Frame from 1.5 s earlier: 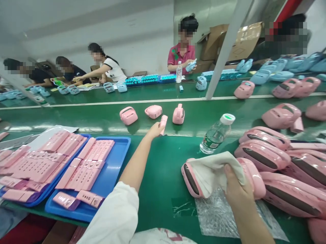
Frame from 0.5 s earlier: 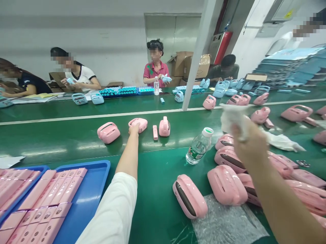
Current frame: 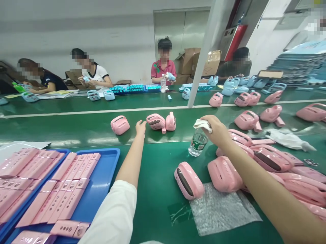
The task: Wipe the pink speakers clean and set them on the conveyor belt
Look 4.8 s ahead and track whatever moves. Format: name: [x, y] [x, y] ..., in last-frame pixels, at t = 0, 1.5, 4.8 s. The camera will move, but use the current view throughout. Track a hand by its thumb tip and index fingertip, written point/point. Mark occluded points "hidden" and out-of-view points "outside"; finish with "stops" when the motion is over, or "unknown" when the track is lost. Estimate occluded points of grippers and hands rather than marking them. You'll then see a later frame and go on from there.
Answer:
white wiping cloth: [203, 125] [257, 119] [175, 162]
clear bottle with green label: [199, 141] [216, 130] [199, 146]
pink speaker with handle: [155, 122] [158, 170] [159, 173]
left hand: [144, 120]/[142, 120] [145, 152]/[143, 157] [149, 173]/[154, 167]
right hand: [203, 125]/[200, 120] [244, 116]/[243, 112] [166, 170]/[165, 161]

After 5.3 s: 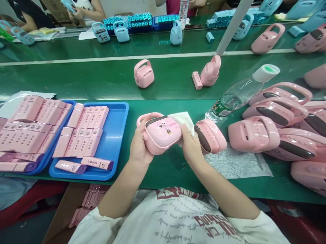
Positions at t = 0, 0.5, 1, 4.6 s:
white wiping cloth: [184, 122] [159, 137] [172, 139] [156, 154]
pink speaker with handle: [162, 134] [157, 127] [152, 121] [163, 116]
right hand: [182, 123]/[172, 124] [158, 150]/[155, 126] [172, 142]/[160, 132] [160, 164]/[155, 142]

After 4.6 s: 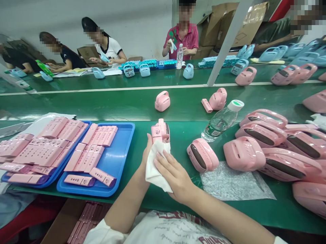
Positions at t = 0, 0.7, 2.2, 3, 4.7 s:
white wiping cloth: [157, 166] [167, 166] hidden [221, 96] [235, 93]
clear bottle with green label: [221, 122] [221, 122] [221, 122] [217, 122] [215, 115]
pink speaker with handle: [163, 134] [164, 132] [160, 99] [160, 102] [160, 102]
pink speaker with handle: [162, 102] [162, 102] [162, 102] [159, 150] [156, 153]
small pink rectangular microphone: [156, 133] [157, 124] [152, 102] stops
left hand: [152, 131]/[168, 138] [168, 130]/[158, 124] [163, 89]/[159, 85] [158, 137]/[164, 141] [153, 164]/[152, 145]
right hand: [160, 177]/[157, 155] [169, 171]/[156, 161] unknown

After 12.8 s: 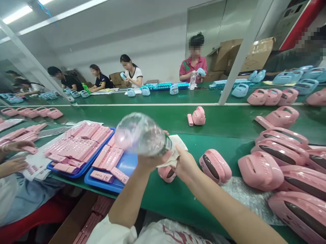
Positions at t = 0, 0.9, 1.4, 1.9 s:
white wiping cloth: [174, 150] [176, 148] [177, 148] [230, 110]
clear bottle with green label: [143, 136] [162, 109] [163, 109] [189, 118]
left hand: [172, 147]/[162, 131] [179, 125]/[170, 113] [179, 124]/[171, 113] [172, 131]/[172, 130]
right hand: [172, 143]/[170, 144] [184, 138]/[176, 136] [185, 138]/[177, 136] [216, 109]/[217, 106]

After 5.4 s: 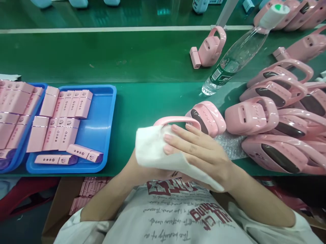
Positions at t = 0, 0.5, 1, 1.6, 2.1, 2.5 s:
white wiping cloth: [163, 150] [181, 147] [197, 141] [211, 135] [217, 138] [212, 135]
pink speaker with handle: hidden [169, 154] [169, 147] [174, 145] stops

